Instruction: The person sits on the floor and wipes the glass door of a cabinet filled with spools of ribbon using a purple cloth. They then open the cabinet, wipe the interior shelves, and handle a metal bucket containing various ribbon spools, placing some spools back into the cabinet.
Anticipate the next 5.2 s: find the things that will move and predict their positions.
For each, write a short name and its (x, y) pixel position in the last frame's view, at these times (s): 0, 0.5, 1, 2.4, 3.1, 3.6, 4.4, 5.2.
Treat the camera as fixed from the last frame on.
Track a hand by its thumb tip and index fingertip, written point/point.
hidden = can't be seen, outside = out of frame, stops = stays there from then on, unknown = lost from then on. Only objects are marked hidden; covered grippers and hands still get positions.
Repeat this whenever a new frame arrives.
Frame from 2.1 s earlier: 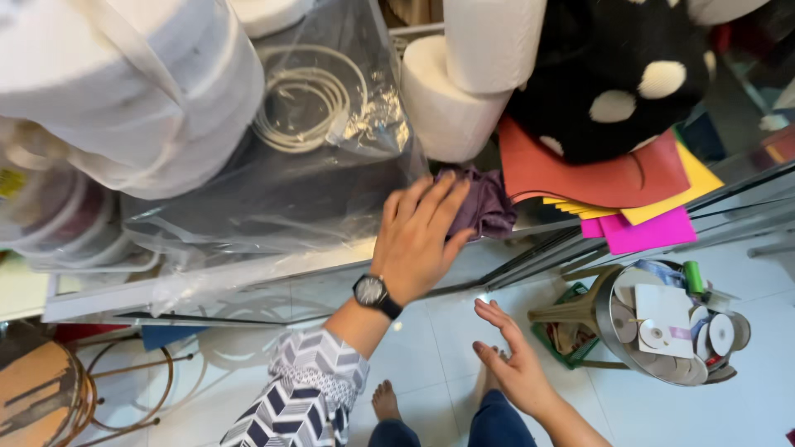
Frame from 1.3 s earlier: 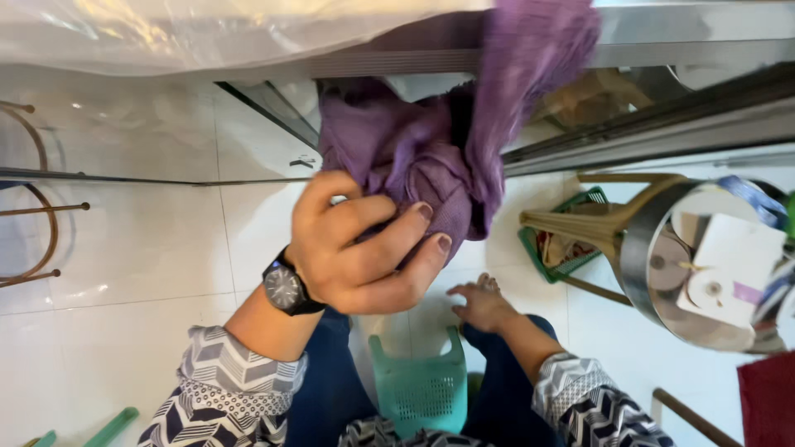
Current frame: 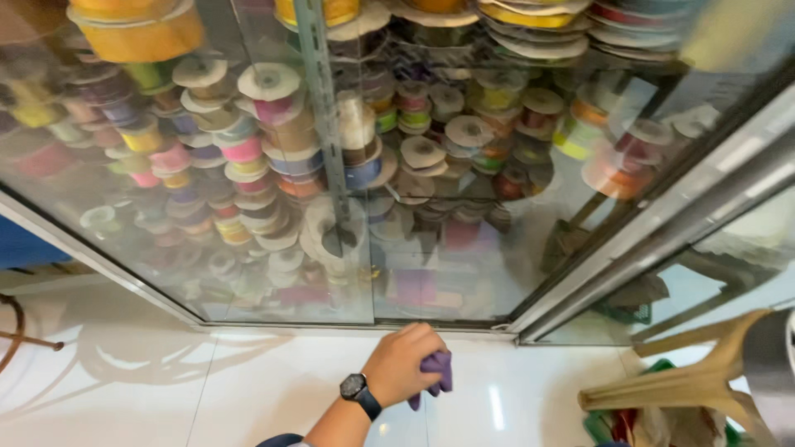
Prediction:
purple cloth: (435, 371) (431, 363) (422, 364) (458, 359) (464, 314) (437, 116) (484, 202) (478, 254)
left hand: (434, 383)/(441, 367) (420, 374)/(429, 361) (416, 384)/(422, 367) (452, 402)/(456, 338) (455, 325)/(477, 320) (471, 162)/(510, 129) (476, 240)/(503, 227) (463, 280)/(502, 270)

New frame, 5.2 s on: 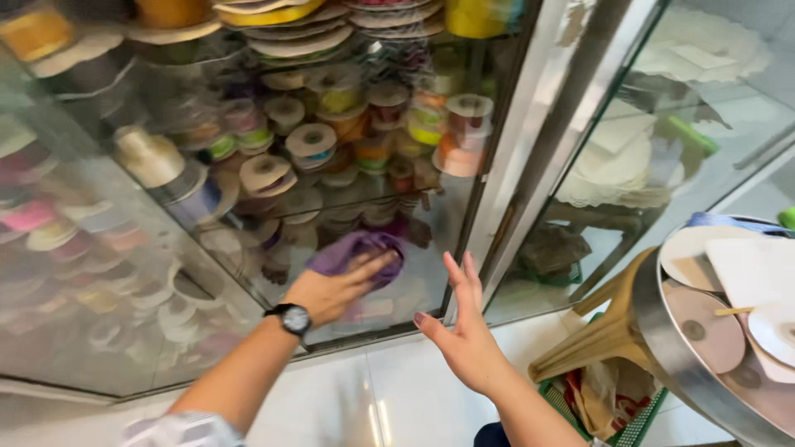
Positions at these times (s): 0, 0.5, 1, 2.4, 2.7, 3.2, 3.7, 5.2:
purple cloth: (360, 257) (435, 99) (339, 282) (376, 313) (415, 302) (426, 289) (423, 293) (406, 301)
sliding glass door: (106, 248) (106, 248) (106, 248) (106, 248) (100, 240) (87, 245) (129, 241) (360, 196)
left hand: (352, 288)/(386, 268) (452, 150)/(488, 107) (354, 312)/(370, 296) (263, 290)/(238, 291) (250, 283)/(212, 284) (210, 312)/(189, 297) (282, 311)/(260, 278) (158, 273)/(170, 261)
right hand: (423, 322)/(450, 263) (483, 277)/(518, 241) (464, 267)/(486, 247) (396, 298)/(399, 290) (423, 288)/(442, 267) (431, 277)/(465, 251) (431, 279)/(466, 248) (414, 294)/(438, 271)

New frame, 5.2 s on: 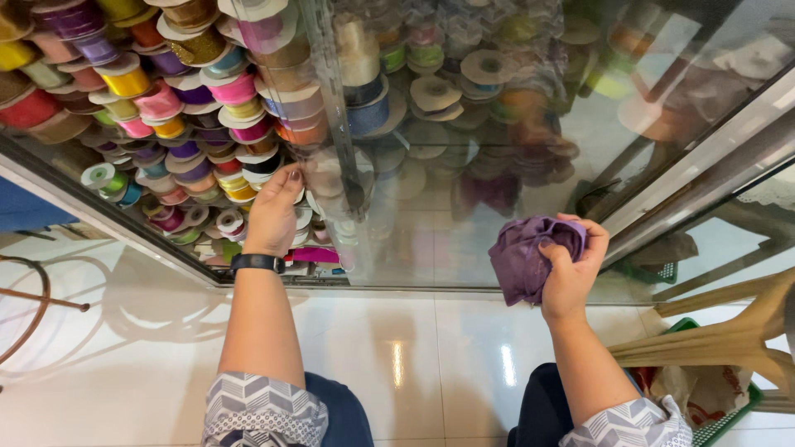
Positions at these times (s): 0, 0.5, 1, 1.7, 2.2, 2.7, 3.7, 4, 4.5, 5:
purple cloth: (532, 257) (526, 258) (523, 259) (533, 258) (527, 259) (528, 261) (547, 283) (549, 283) (576, 252) (560, 245)
sliding glass door: (466, 143) (459, 149) (463, 144) (462, 143) (463, 147) (454, 144) (407, 158) (387, 156) (300, 145) (296, 144)
sliding glass door: (509, 143) (509, 143) (509, 143) (509, 143) (509, 143) (509, 143) (509, 143) (509, 143) (509, 143) (490, 146)
left hand: (299, 176)/(309, 166) (299, 182)/(314, 172) (293, 171)/(316, 161) (299, 166)/(314, 165) (301, 172)/(316, 170) (303, 173)/(313, 171) (263, 174)/(270, 174) (256, 179)/(252, 179) (191, 203)/(178, 197) (202, 201)/(200, 193)
right hand: (544, 251)/(578, 234) (537, 252)/(570, 234) (535, 253)/(567, 235) (545, 251)/(578, 234) (541, 251)/(572, 234) (543, 254)/(575, 235) (571, 281)/(606, 261) (568, 275)/(611, 246) (596, 244)/(629, 219) (575, 235)/(596, 217)

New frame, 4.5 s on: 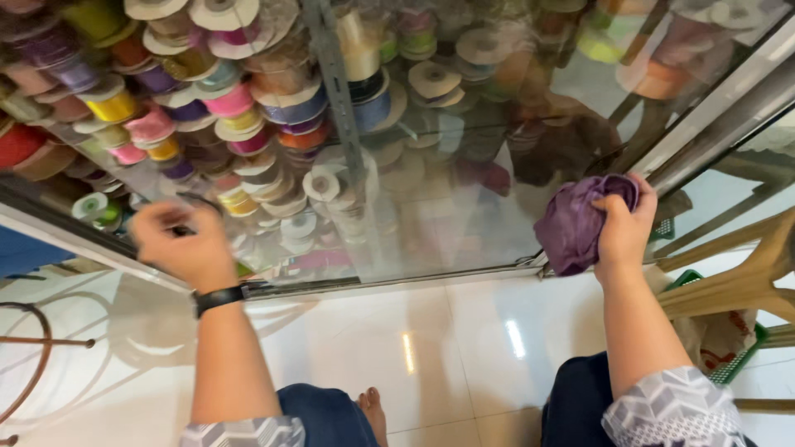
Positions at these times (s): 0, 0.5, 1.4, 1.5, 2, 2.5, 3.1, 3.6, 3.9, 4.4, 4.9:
purple cloth: (580, 222) (564, 218) (429, 251) (414, 264) (400, 273) (392, 272) (466, 280) (512, 282) (476, 292) (492, 179) (505, 169)
sliding glass door: (292, 149) (286, 149) (200, 158) stops
sliding glass door: (497, 130) (490, 127) (274, 147) (251, 149) (228, 151) (231, 155) (239, 162) stops
left hand: (187, 224)/(173, 220) (197, 220)/(195, 212) (343, 228)/(351, 218) (342, 227)/(350, 218) (346, 231)/(356, 225) (344, 231)/(351, 225) (457, 219)/(467, 209) (513, 316)/(529, 267) (480, 317)/(487, 267) (475, 217)/(495, 178) (553, 174)/(548, 174)
right hand: (600, 212)/(629, 184) (578, 205)/(596, 186) (432, 243)/(456, 188) (415, 257)/(435, 196) (398, 269)/(407, 200) (389, 277)/(397, 202) (471, 280)/(501, 230) (519, 298)/(537, 251) (513, 325)/(506, 282) (520, 281)/(508, 263) (543, 295)/(531, 288)

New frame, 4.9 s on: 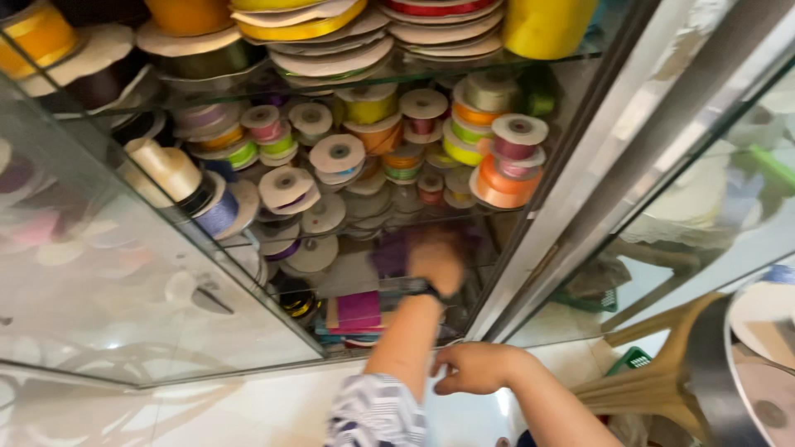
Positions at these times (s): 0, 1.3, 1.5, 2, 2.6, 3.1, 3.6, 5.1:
purple cloth: (416, 250) (360, 283) (369, 289) (445, 263) (412, 277) (382, 381) (343, 368) (370, 348)
left hand: (461, 256)/(460, 253) (376, 309)/(374, 295) (387, 318)/(391, 303) (450, 305)/(456, 297) (449, 311)/(429, 295) (398, 378)/(396, 380) (346, 331)/(340, 350) (368, 346)/(362, 302)
right hand: (437, 396)/(433, 383) (441, 405)/(448, 388) (431, 411)/(438, 398) (442, 422)/(440, 403) outside/(433, 429) (448, 415)/(438, 383) (446, 371)/(443, 329) (394, 333)/(381, 321)

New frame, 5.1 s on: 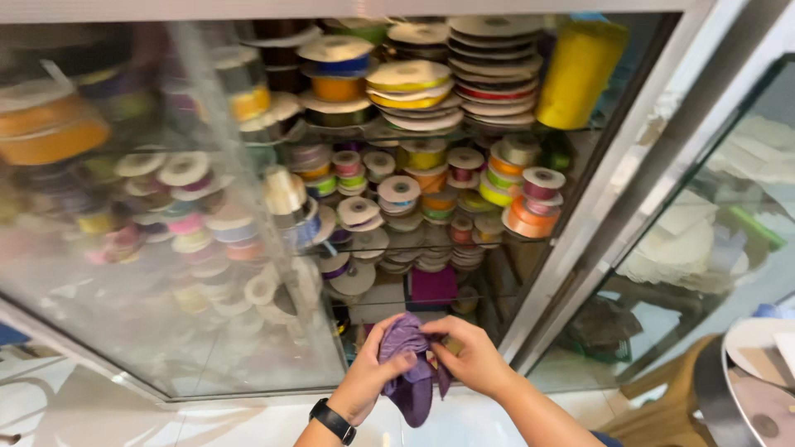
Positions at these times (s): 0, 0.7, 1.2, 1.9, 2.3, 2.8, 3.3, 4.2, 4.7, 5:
purple cloth: (410, 363) (417, 330) (416, 325) (442, 338) (492, 308) (475, 316) (467, 318) (457, 327) stops
light blue ribbon spool: (399, 192) (399, 192) (399, 192) (399, 192) (399, 192) (403, 194) (396, 185) (383, 168) stops
purple ribbon spool: (358, 214) (358, 214) (358, 214) (358, 214) (358, 214) hidden hidden (416, 209) (452, 175) (472, 156)
left hand: (410, 358)/(403, 323) (413, 329)/(413, 307) (399, 302)/(401, 302) (435, 351)/(438, 322) (405, 263)/(400, 240) (406, 213)/(398, 198) (368, 147)/(369, 164) (399, 215)/(403, 217) (463, 175)/(471, 164) (419, 208)/(419, 199)
right hand: (431, 350)/(421, 338) (448, 357)/(432, 333) (443, 342)/(437, 321) (451, 336)/(433, 333) (506, 308)/(489, 299) (492, 314)/(477, 312) (481, 317)/(462, 316) (470, 325)/(454, 325) (474, 327)/(459, 320) (475, 325)/(458, 317)

